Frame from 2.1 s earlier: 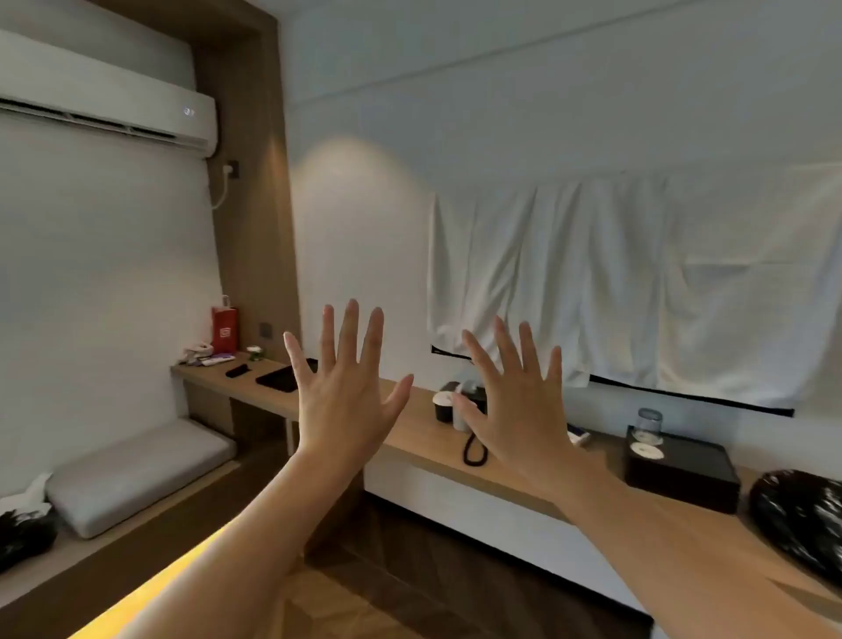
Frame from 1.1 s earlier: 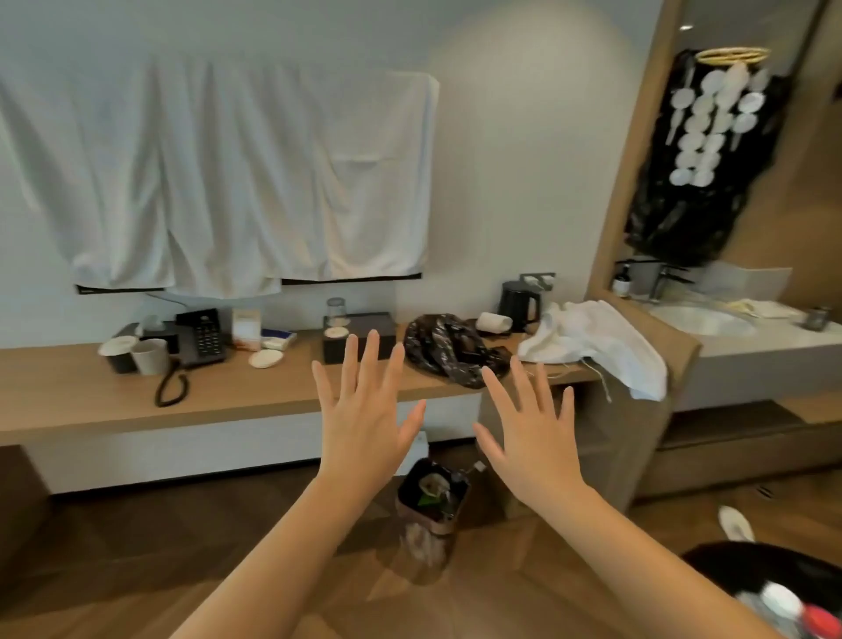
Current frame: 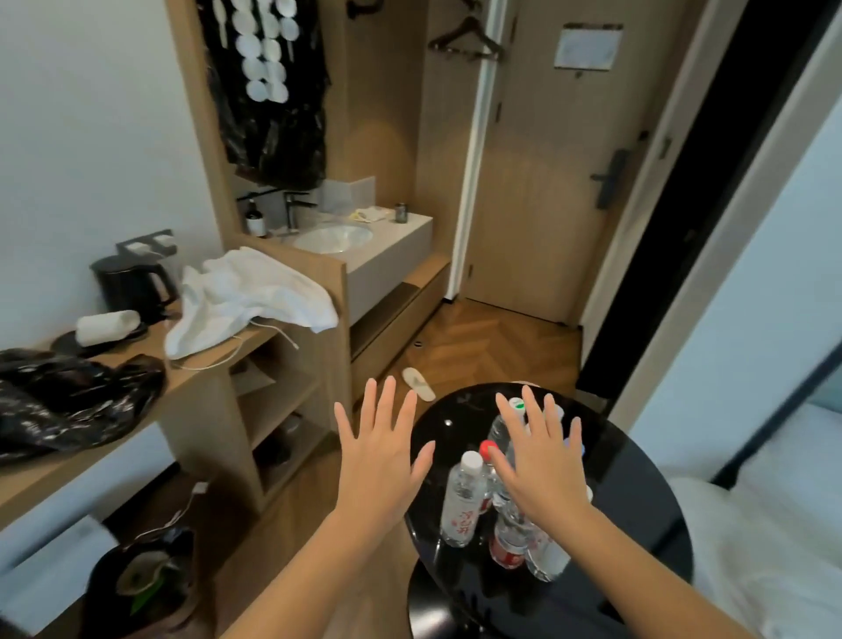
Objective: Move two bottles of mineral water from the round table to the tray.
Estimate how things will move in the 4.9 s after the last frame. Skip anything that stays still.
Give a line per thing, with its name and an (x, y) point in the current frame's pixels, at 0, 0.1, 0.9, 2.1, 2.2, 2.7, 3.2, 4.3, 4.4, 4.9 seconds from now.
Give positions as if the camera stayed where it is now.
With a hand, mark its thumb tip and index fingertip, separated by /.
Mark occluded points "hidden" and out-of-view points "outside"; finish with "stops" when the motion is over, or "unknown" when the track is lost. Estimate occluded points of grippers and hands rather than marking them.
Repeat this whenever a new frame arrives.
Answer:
water bottle with green and white cap: (505, 427) (505, 427) (505, 427) (508, 437) (504, 434) (461, 438) (433, 480) (426, 490) stops
ribbed water bottle with translucent cap: (549, 429) (549, 429) (549, 429) (590, 446) (592, 448) (600, 474) (612, 522) (611, 552) stops
left hand: (430, 442)/(409, 403) (452, 441)/(432, 404) (512, 429)/(496, 402) (503, 419)/(522, 409) (504, 415)/(515, 407) (458, 420)/(470, 410) (434, 449)/(445, 438) (445, 505)/(425, 468) (444, 509)/(424, 474) (445, 522)/(421, 488)
right hand: (490, 445)/(503, 398) (515, 442)/(530, 395) (558, 416)/(553, 396) (594, 437)/(597, 431) (596, 440)/(601, 434) (603, 454)/(610, 448) (625, 498)/(633, 495) (583, 551)/(615, 536) (577, 563)/(607, 547) (563, 569)/(586, 558)

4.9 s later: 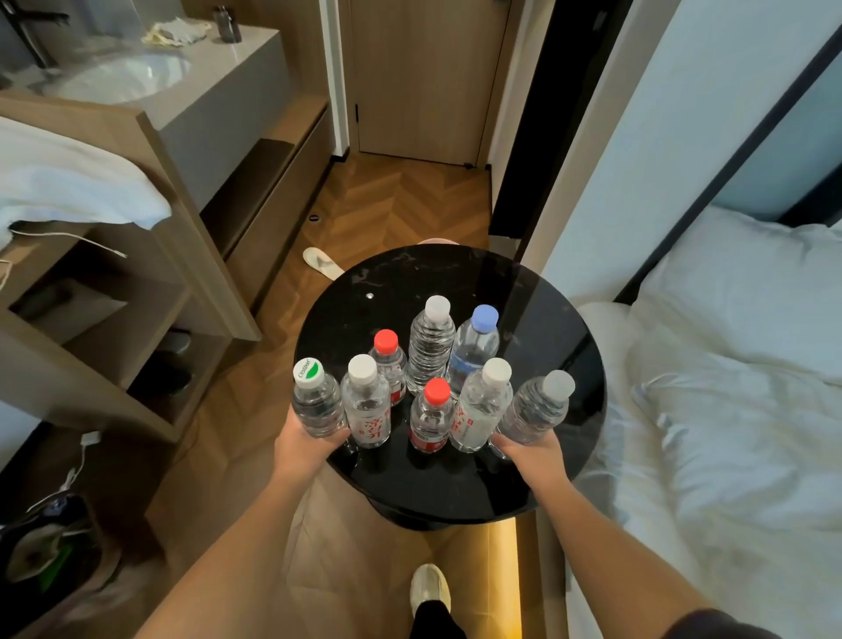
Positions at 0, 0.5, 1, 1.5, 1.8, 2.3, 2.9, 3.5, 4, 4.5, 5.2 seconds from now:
water bottle with green and white cap: (318, 402) (317, 407) (284, 465) (28, 538) outside hidden hidden hidden hidden hidden hidden
ribbed water bottle with translucent cap: (533, 412) (533, 424) (486, 485) (264, 431) (23, 422) outside hidden hidden hidden hidden hidden
left hand: (352, 431)/(318, 400) (347, 443)/(321, 410) (318, 512)/(297, 472) (125, 566)/(57, 522) outside unknown
right hand: (488, 439)/(509, 418) (495, 450)/(514, 433) (444, 527)/(464, 495) (232, 522)/(249, 441) outside/(32, 440) unknown

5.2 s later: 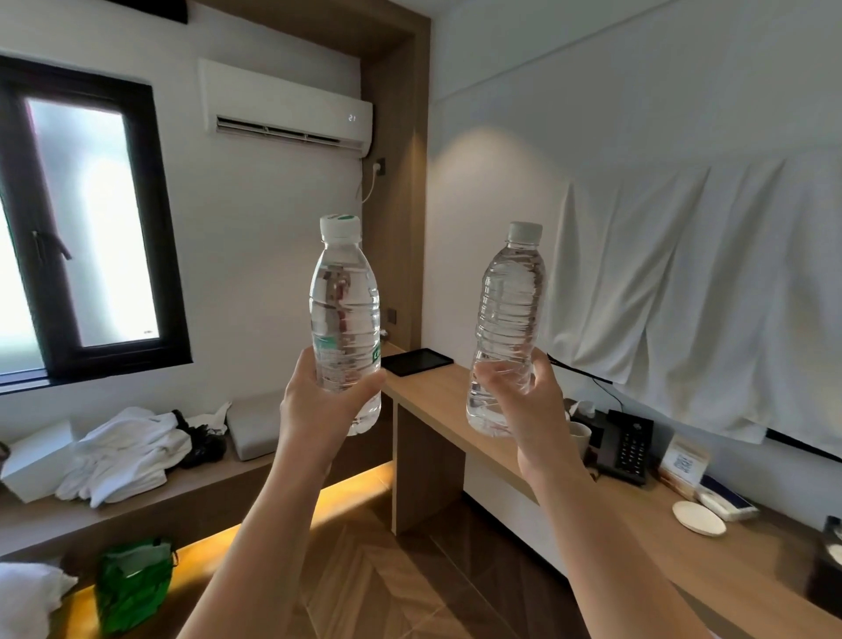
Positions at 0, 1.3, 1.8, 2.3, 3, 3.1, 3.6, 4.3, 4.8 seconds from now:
water bottle with green and white cap: (346, 325) (329, 298) (343, 295) (354, 287) (369, 293) (373, 299) (395, 316) (421, 333) (424, 337)
ribbed water bottle with translucent cap: (507, 329) (417, 308) (412, 302) (409, 296) (411, 306) (412, 311) (423, 331) (439, 347) (441, 350)
left hand: (384, 372)/(346, 342) (346, 319)/(334, 309) (356, 313)/(345, 304) (366, 303)/(356, 295) (375, 307)/(371, 299) (379, 311)/(376, 304) (398, 329)/(397, 323) (421, 344)/(421, 339) (425, 347)/(424, 343)
right hand: (476, 366)/(501, 339) (394, 312)/(411, 307) (394, 305)/(409, 301) (391, 294)/(411, 297) (392, 307)/(403, 303) (394, 311)/(403, 305) (408, 326)/(418, 322) (426, 342)/(437, 338) (429, 344)/(440, 342)

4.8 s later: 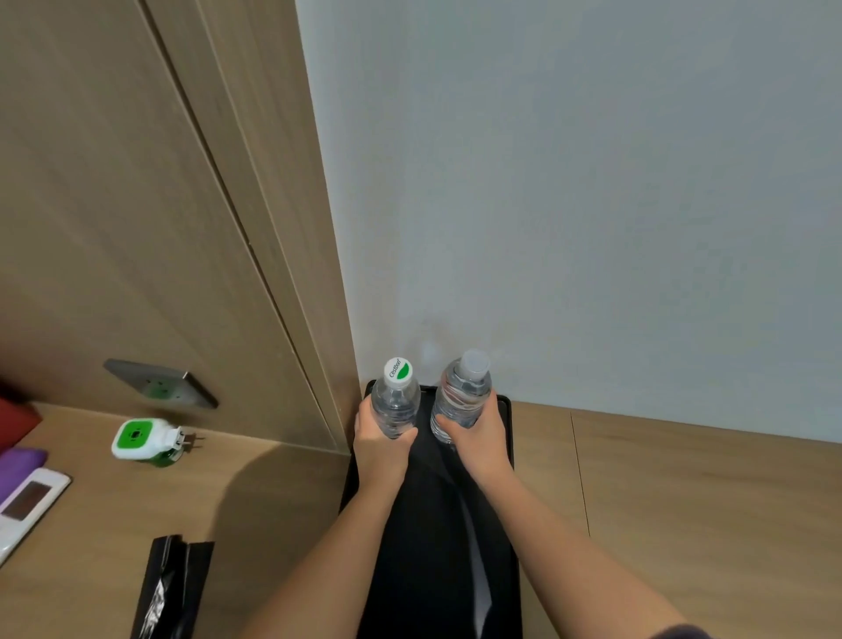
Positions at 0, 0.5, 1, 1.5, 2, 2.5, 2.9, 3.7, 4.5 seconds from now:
left hand: (418, 430)/(384, 398) (419, 443)/(372, 411) (450, 516)/(385, 439) outside/(589, 633) outside unknown
right hand: (439, 421)/(464, 385) (441, 436)/(467, 400) (483, 521)/(520, 464) outside outside unknown

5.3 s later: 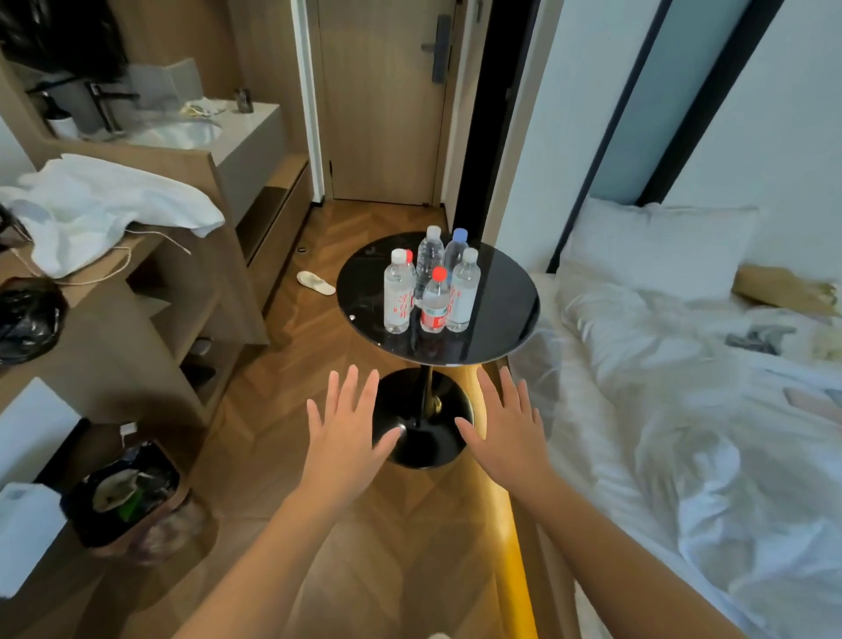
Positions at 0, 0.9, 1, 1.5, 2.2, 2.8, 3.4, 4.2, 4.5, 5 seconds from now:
ribbed water bottle with white cap: (429, 258) (429, 258) (429, 258) (430, 262) (410, 242) (371, 283) (371, 289) (358, 305) (360, 314) (367, 316)
water bottle with blue cap and label: (454, 254) (454, 254) (454, 254) (452, 255) (468, 254) (490, 281) (490, 286) (493, 308) (499, 308) (480, 301)
left hand: (397, 419)/(369, 365) (422, 242)/(409, 206) (424, 236)/(414, 203) (440, 238)/(441, 219) (410, 225)/(409, 216) (373, 256)/(367, 252) (383, 276)/(365, 262) (387, 315)/(363, 303) (382, 324)/(365, 313) (404, 323)/(391, 320)
right hand: (459, 411)/(484, 366) (466, 248)/(480, 219) (461, 242)/(474, 213) (454, 240)/(457, 228) (472, 240)/(477, 235) (494, 257)/(500, 255) (485, 271)/(497, 263) (471, 324)/(486, 313) (482, 323)/(497, 312) (469, 324)/(477, 300)

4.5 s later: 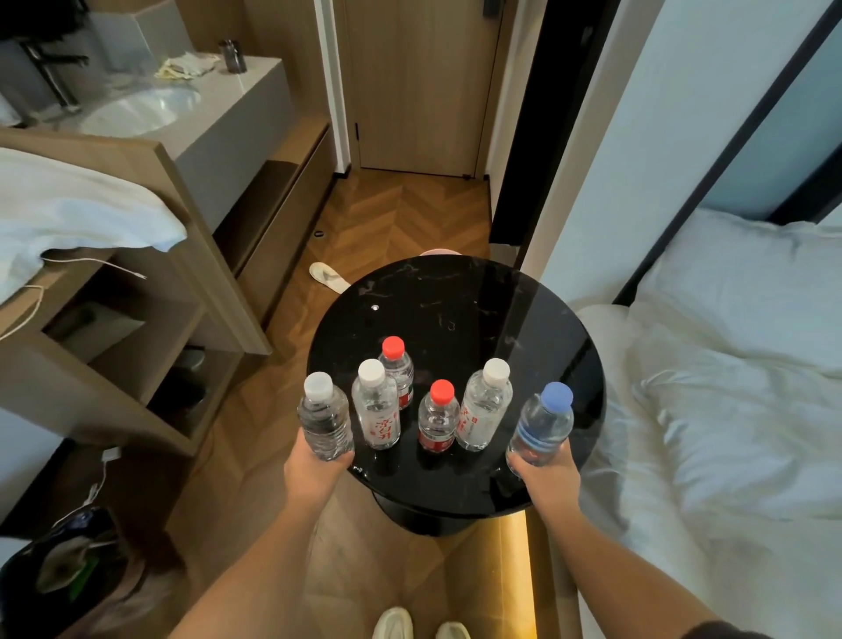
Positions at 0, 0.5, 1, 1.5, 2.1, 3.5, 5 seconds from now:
ribbed water bottle with white cap: (326, 419) (313, 477) outside hidden hidden hidden hidden
water bottle with blue cap and label: (541, 428) (508, 442) (327, 481) outside hidden hidden hidden
left hand: (352, 453)/(329, 428) (367, 508)/(345, 499) outside unknown
right hand: (510, 456)/(537, 435) (485, 490)/(502, 444) (327, 566)/(334, 535) outside unknown

